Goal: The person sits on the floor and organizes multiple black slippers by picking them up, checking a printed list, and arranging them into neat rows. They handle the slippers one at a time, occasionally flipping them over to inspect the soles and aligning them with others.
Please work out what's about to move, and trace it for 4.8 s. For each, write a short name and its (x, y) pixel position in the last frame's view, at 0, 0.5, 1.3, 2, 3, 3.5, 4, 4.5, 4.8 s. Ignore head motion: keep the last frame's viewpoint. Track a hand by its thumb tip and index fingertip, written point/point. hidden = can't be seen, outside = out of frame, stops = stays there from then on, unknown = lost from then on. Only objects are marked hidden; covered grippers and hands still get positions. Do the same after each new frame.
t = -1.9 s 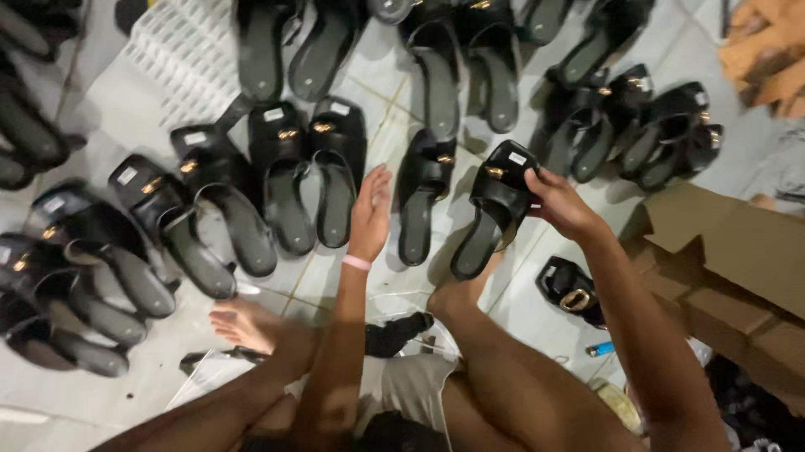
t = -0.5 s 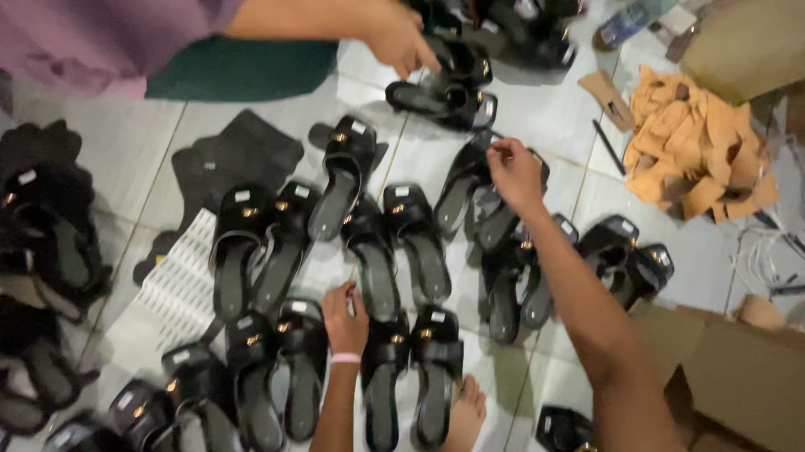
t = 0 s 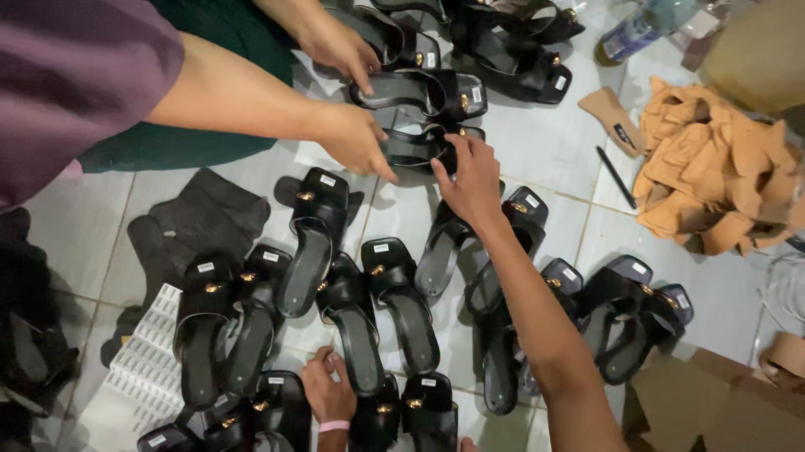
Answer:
pair of black heeled slippers: (516, 56) (516, 56) (539, 103) stops
left hand: (337, 355)/(330, 348) (335, 354)/(326, 349) (332, 355)/(325, 351) (334, 355)/(329, 353) (339, 351)/(330, 345) (346, 338)/(339, 331) (321, 363)/(317, 358) (303, 388)/(296, 380) (292, 414)/(277, 405)
right hand: (437, 163)/(451, 134) (460, 122)/(462, 102) (545, 168)/(539, 156) (503, 106)/(520, 58) (443, 141)/(436, 114) (380, 334)/(380, 324) (411, 191)/(423, 152) (374, 171)/(387, 117) (412, 181)/(424, 142)

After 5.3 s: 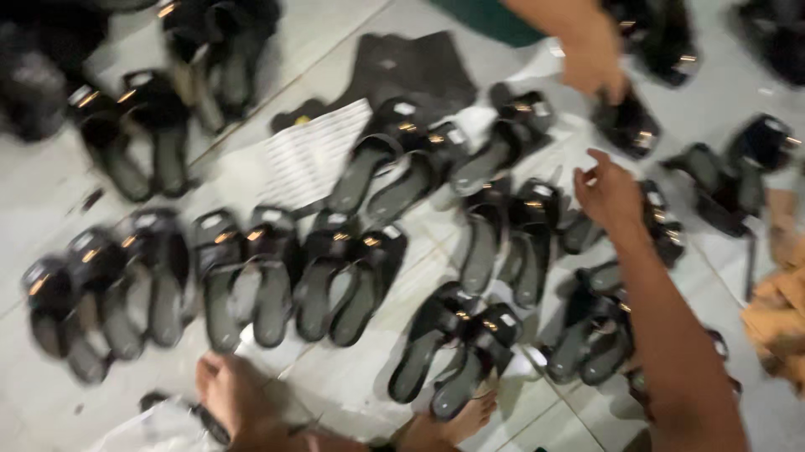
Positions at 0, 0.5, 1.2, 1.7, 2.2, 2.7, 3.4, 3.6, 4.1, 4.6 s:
white sheet of printed labels: (296, 161) (296, 161) (296, 161) (296, 161) (301, 160) (291, 158) (287, 165) (304, 168) (286, 165) (276, 165)
small white label sticker: hidden hidden hidden hidden hidden hidden hidden hidden (548, 50) (557, 19)
left hand: (222, 354)/(214, 357) (282, 378)/(274, 373) (274, 198)/(236, 173) (285, 185)/(254, 148) (286, 158)/(285, 149) (271, 134)/(285, 135) (268, 142)/(279, 142) (258, 148)/(261, 142) (235, 182)/(215, 154) (266, 228)/(259, 206)
right hand: (574, 173)/(588, 151) (400, 172)/(395, 154) (303, 188)/(280, 165) (311, 197)/(286, 171) (298, 194)/(269, 167) (292, 183)/(263, 159) (280, 178)/(253, 163) (307, 161)/(293, 135) (554, 65)/(603, 31) (568, 25)/outside

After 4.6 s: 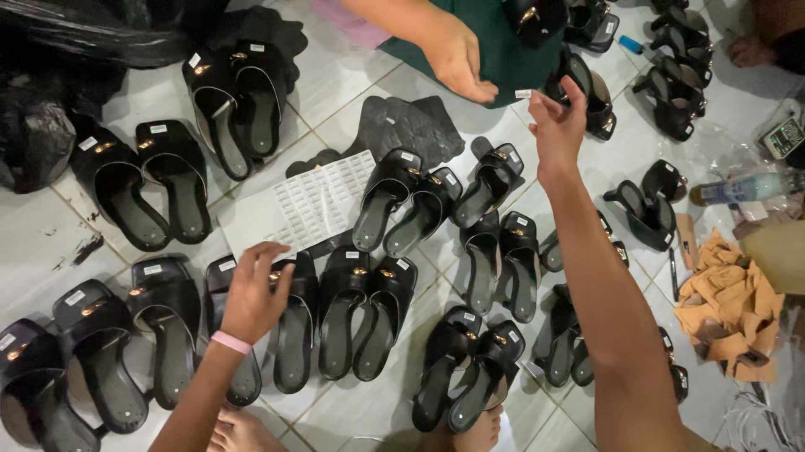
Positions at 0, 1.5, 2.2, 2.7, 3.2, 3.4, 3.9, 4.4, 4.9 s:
white sheet of printed labels: (297, 207) (297, 207) (297, 207) (286, 219) (258, 234) (255, 238) (235, 226) (285, 211) (287, 197)
small white label sticker: (523, 94) (499, 101) hidden hidden hidden hidden hidden hidden hidden
left hand: (289, 268)/(284, 247) (308, 288)/(309, 268) (269, 270)/(245, 254) (237, 246)/(225, 241) (193, 271)/(185, 259) (189, 276)/(183, 264) (195, 252)/(195, 239) (235, 237)/(214, 220) (314, 410)/(322, 369)
right hand: (534, 99)/(562, 82) (523, 101)/(532, 88) (461, 182)/(467, 164) (398, 227)/(400, 218) (375, 229)/(374, 222) (362, 234)/(360, 225) (373, 230)/(372, 220) (407, 253)/(407, 241) (495, 288)/(495, 276)

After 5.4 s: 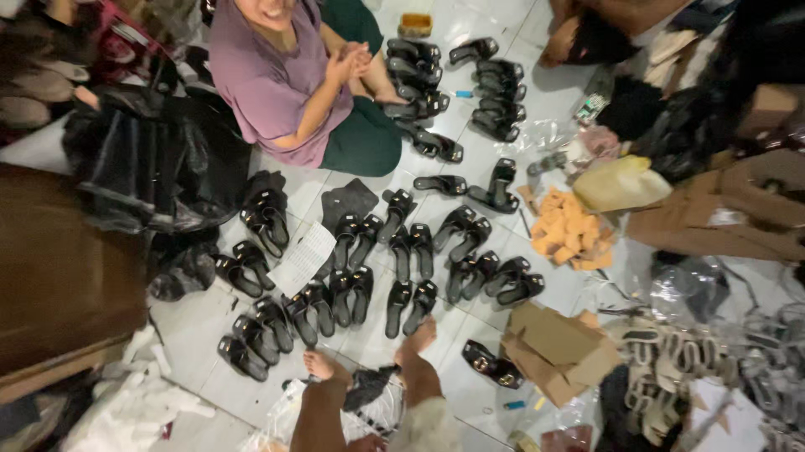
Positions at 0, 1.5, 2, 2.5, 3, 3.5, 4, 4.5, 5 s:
black slipper with gold buckle: (413, 50) (413, 50) (413, 50) (413, 50) (413, 50) (413, 50) (413, 50) (413, 50) (409, 72)
left hand: (386, 435)/(388, 424) (387, 249)/(390, 247) (550, 22)/(549, 21) outside outside outside outside outside (442, 19)/(444, 20)
right hand: (535, 432)/(540, 434) (527, 317)/(531, 323) (575, 52)/(573, 54) outside outside outside outside outside (400, 66)/(402, 89)

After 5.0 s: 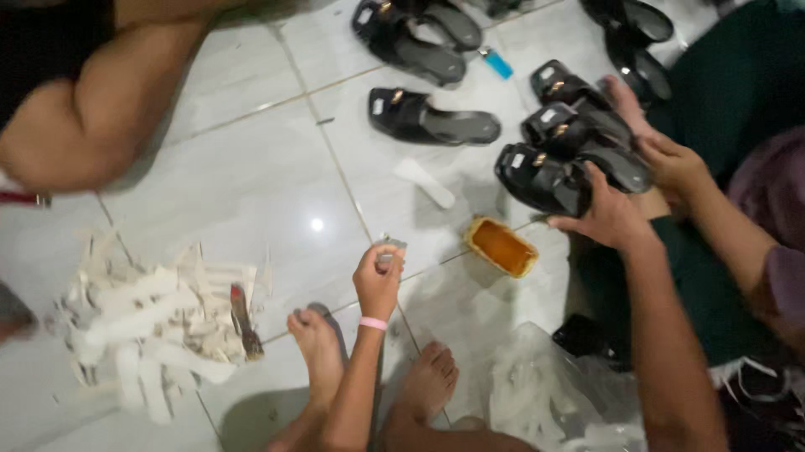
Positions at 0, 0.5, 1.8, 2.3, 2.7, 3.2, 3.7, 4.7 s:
black slipper with gold buckle: (551, 183) hidden (338, 314) (337, 311) (323, 305) (312, 302) (307, 322) (307, 322)
black slipper with gold buckle: (581, 143) hidden (552, 177) (573, 161) (380, 266) (364, 296) stops
left hand: (402, 244)/(397, 242) (455, 332)/(439, 300) (334, 330)/(319, 313) (337, 326)/(316, 311) (326, 321)/(304, 305) (329, 327)/(297, 317) (393, 372)/(386, 354) (389, 362)/(383, 352)

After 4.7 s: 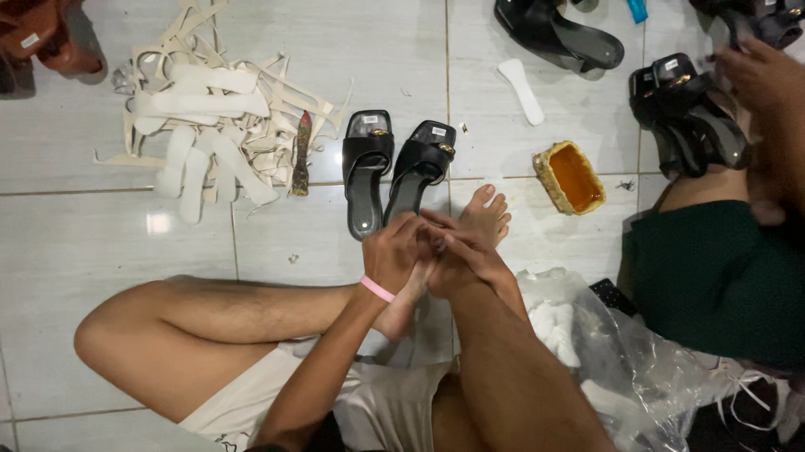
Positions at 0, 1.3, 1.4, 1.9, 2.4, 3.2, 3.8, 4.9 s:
black slipper with gold buckle: (419, 171) (419, 171) (419, 171) (419, 171) (419, 171) (434, 185) stops
left hand: (424, 242)/(424, 229) (406, 179)/(388, 165) (406, 180)/(386, 170) (411, 182)/(399, 169) (415, 187)/(400, 170) (414, 192)/(416, 190) stops
right hand: (444, 240)/(424, 230) (580, 188)/(569, 177) (579, 188)/(568, 178) (625, 217)/(610, 203) (703, 253)/(678, 222) (449, 203)/(429, 184) stops

